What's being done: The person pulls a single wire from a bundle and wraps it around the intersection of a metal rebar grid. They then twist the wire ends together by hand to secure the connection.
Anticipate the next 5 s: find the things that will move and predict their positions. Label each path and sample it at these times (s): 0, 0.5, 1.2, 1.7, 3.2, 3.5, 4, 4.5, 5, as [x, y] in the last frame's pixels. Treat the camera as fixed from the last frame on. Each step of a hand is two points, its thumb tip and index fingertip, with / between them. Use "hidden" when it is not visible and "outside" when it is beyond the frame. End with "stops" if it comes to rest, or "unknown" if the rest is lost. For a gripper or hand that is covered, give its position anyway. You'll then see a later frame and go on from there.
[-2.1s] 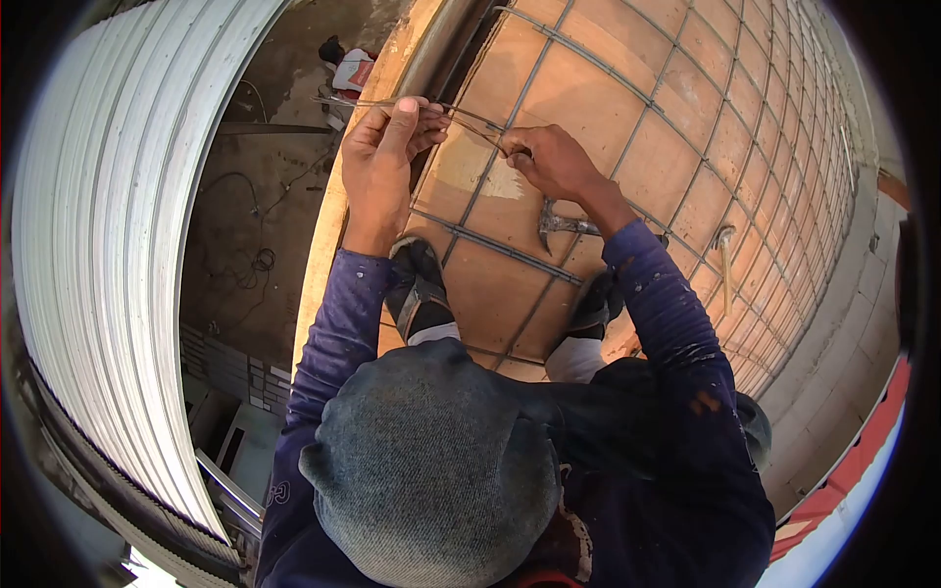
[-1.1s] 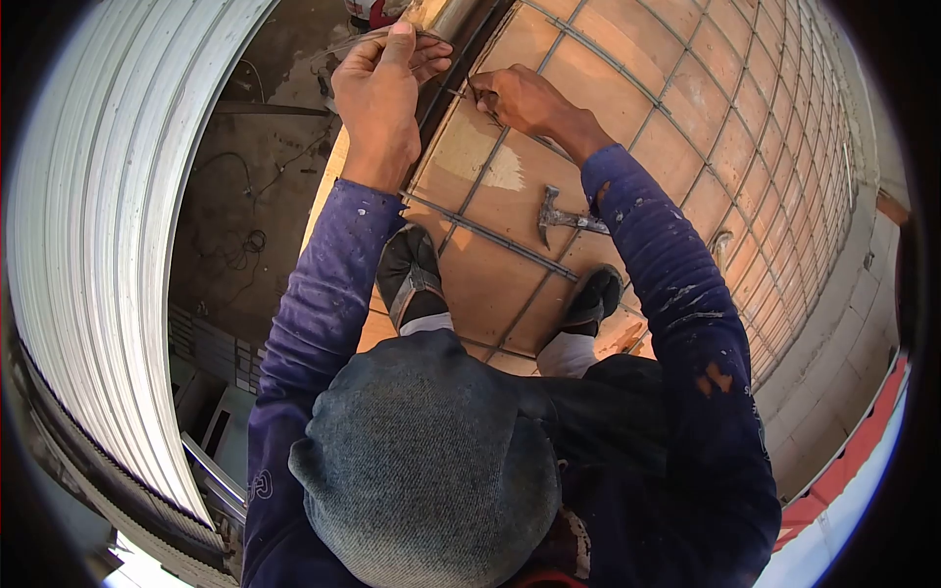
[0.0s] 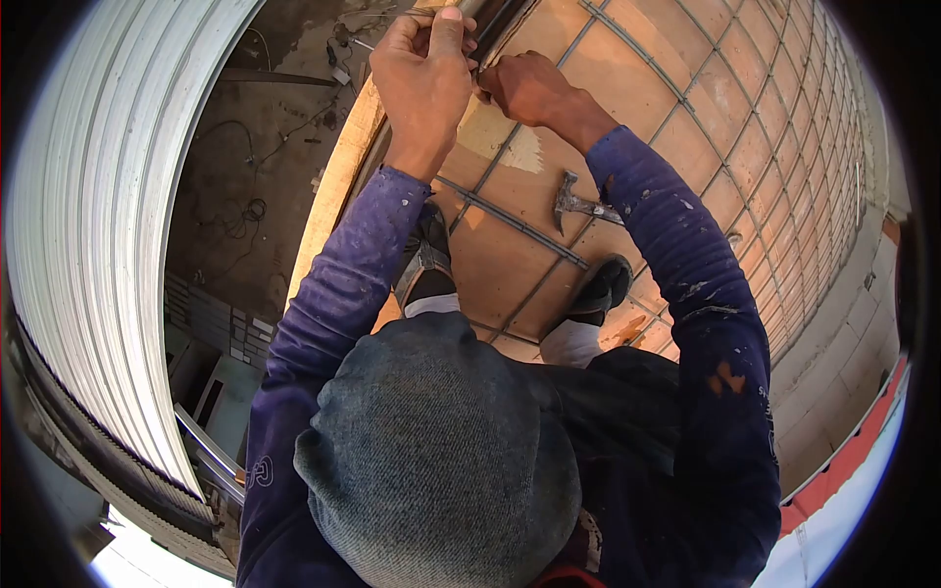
thin metal tie wire: [473, 62] [495, 67] [498, 71] [481, 18] [469, 91] stops
left hand: [455, 9]/[462, 19] [478, 41]/[478, 55] [483, 47]/[487, 58] [347, 44]/[345, 32] [501, 110]/[491, 106] [511, 125]/[506, 122] [374, 45]/[374, 49] [395, 53]/[385, 23] [503, 118]/[494, 118]
right hand: [490, 88]/[493, 92] [531, 118]/[527, 107] [544, 139]/[548, 136] [546, 139]/[551, 137] [552, 149]/[553, 146] [551, 162]/[547, 161] [549, 160]/[539, 155] [552, 160]/[542, 153] [543, 161]/[536, 155]

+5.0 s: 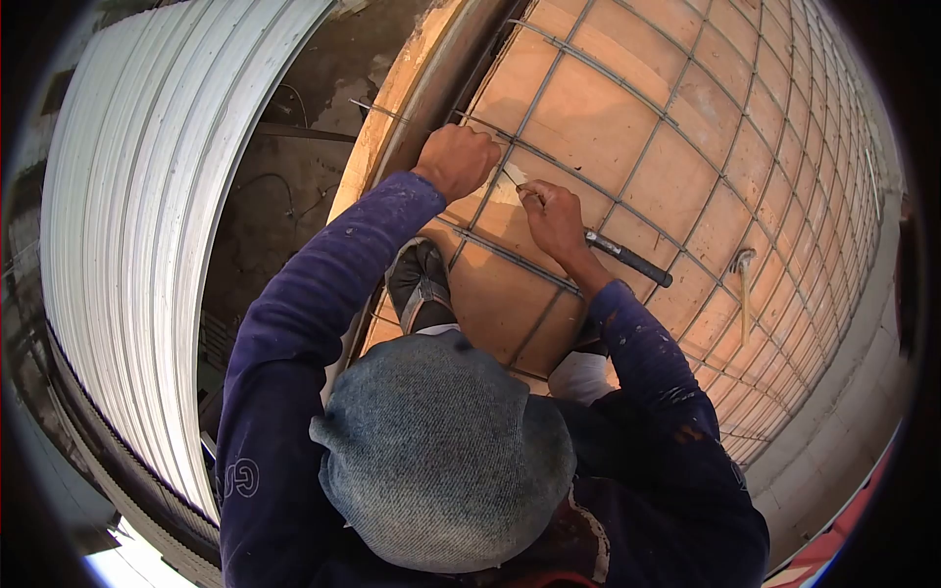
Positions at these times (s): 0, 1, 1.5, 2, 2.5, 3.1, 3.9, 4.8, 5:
thin metal tie wire: [450, 138] [439, 136] [446, 142] [464, 149] stops
left hand: [484, 157]/[478, 157] [357, 90]/[381, 112] [375, 87]/[394, 116] [503, 179]/[486, 170] [497, 162]/[493, 166] [497, 179]/[479, 179] [500, 181]/[492, 165] stops
right hand: [526, 193]/[521, 189] [529, 195]/[524, 189] [530, 192]/[525, 191] [513, 174]/[521, 176] [482, 143]/[490, 141] [477, 140]/[486, 138] [476, 135]/[481, 134] [457, 131]/[459, 132] [455, 130]/[450, 131]

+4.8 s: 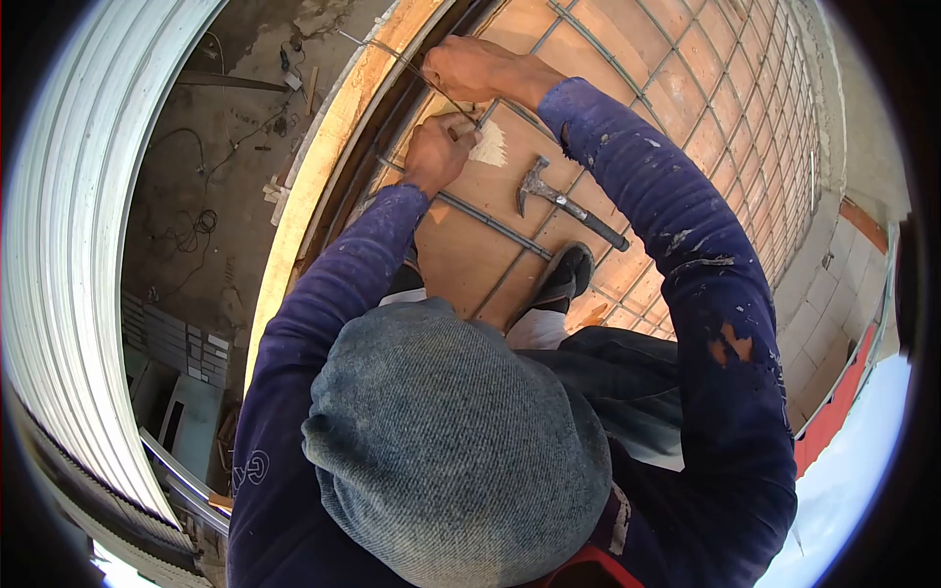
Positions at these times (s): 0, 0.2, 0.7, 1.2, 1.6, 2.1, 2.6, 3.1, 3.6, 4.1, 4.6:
left hand: [475, 136]/[468, 122] [479, 137]/[468, 124] [478, 139]/[467, 124] [482, 139]/[469, 125] [486, 143]/[473, 121] [447, 126]/[444, 101] [442, 115]/[447, 103] [441, 101]/[457, 94] [461, 95]/[468, 94] [463, 109]/[464, 92] [474, 151]/[487, 126]
right hand: [444, 81]/[444, 82] [443, 80]/[434, 80] [461, 90]/[449, 85] [465, 94]/[477, 96] [456, 84]/[460, 78] [464, 106]/[477, 101] [504, 97]/[503, 97] [493, 137]/[503, 116] [498, 122]/[501, 111] [485, 138]/[503, 146] [491, 140]/[493, 131]

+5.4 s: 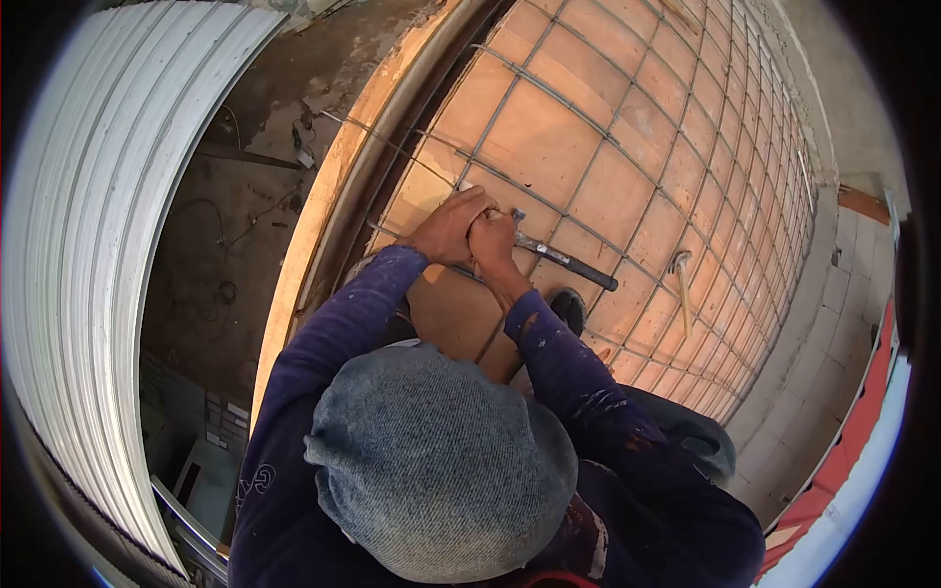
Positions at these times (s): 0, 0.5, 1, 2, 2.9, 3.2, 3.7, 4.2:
thin metal tie wire: [437, 173] [434, 174] [422, 165] stops
left hand: [485, 247]/[495, 209] [449, 218]/[430, 193] [433, 195]/[435, 183] [438, 183]/[436, 187] [440, 179]/[433, 179] [439, 177]/[438, 171] [440, 177]/[443, 172] [448, 195]/[447, 186]
right hand: [472, 206]/[466, 225] [464, 198]/[475, 203] [445, 162]/[449, 158] [445, 161]/[439, 144] [441, 163]/[431, 156] [448, 160]/[457, 157] [439, 153]/[439, 144] [419, 156]/[426, 155]

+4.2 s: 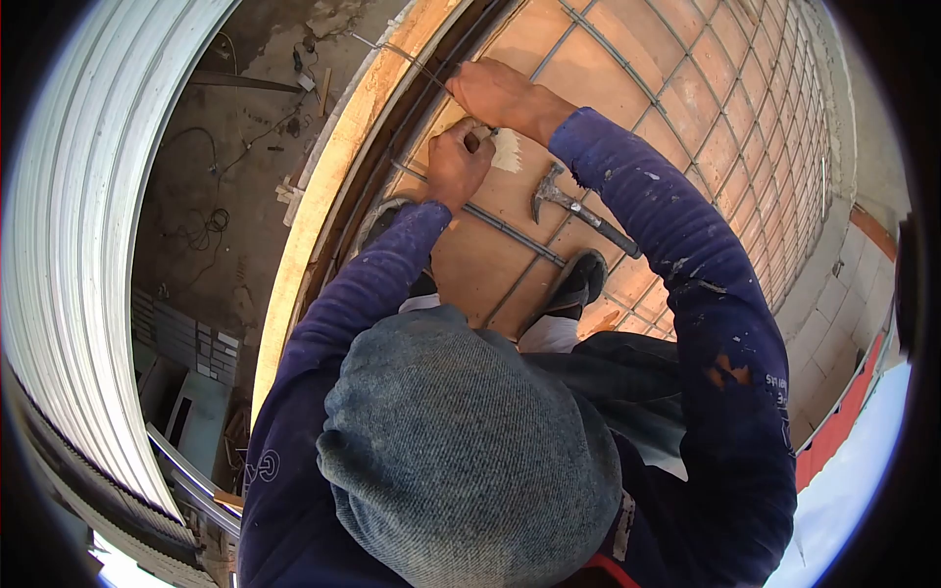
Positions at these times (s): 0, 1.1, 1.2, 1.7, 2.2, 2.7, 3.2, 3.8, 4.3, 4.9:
thin metal tie wire: [459, 100] [468, 104] [464, 103] [471, 110] [470, 112] [477, 117] [474, 119] [480, 119] [476, 114] [466, 106]
left hand: [486, 139]/[484, 128] [491, 142]/[488, 127] [494, 139]/[490, 125] [491, 141]/[489, 125] [487, 148]/[482, 132] [503, 165]/[523, 136] [506, 183]/[515, 164] [499, 157]/[507, 140] [490, 140]/[493, 133] [475, 117]/[471, 120]
right hand: [457, 93]/[464, 92] [484, 104]/[493, 102] [478, 102]/[485, 97] [530, 145]/[519, 131] [512, 149]/[515, 139] [499, 160]/[508, 166] [487, 165]/[479, 176] [509, 156]/[514, 169] [498, 143]/[506, 148] [498, 107]/[479, 92]

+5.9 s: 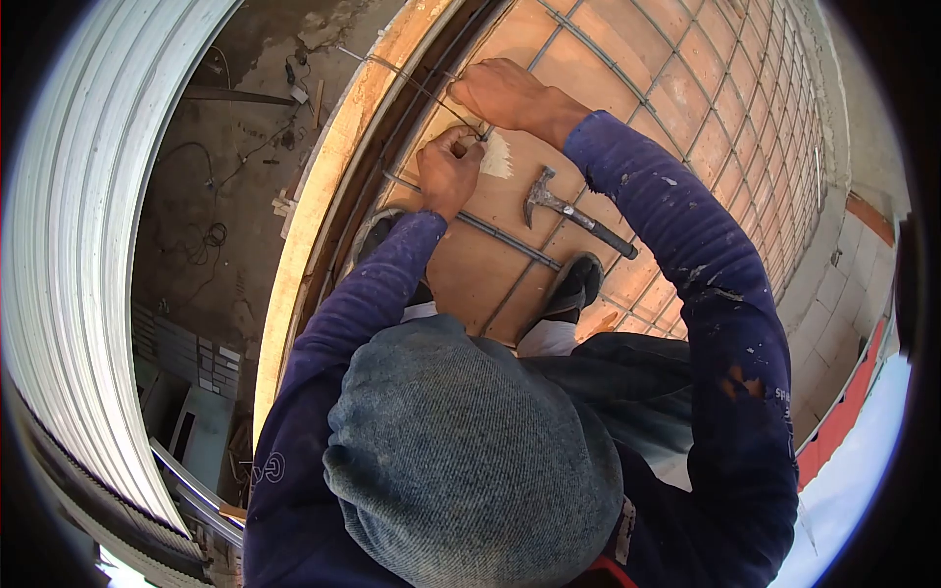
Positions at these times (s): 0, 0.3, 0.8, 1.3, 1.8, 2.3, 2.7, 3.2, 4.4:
left hand: [481, 146]/[471, 139] [482, 146]/[472, 136] [481, 145]/[472, 132] [481, 146]/[473, 134] [482, 151]/[471, 140] [477, 148]/[471, 137] [479, 152]/[475, 141] [479, 158]/[475, 145] [486, 156]/[492, 152]
right hand: [464, 99]/[476, 99] [456, 106]/[465, 102] [453, 105]/[455, 97] [472, 113]/[478, 109] [492, 119]/[500, 118] [526, 151]/[508, 130] [509, 149]/[503, 132] [499, 159]/[504, 153] [491, 138]/[494, 154]

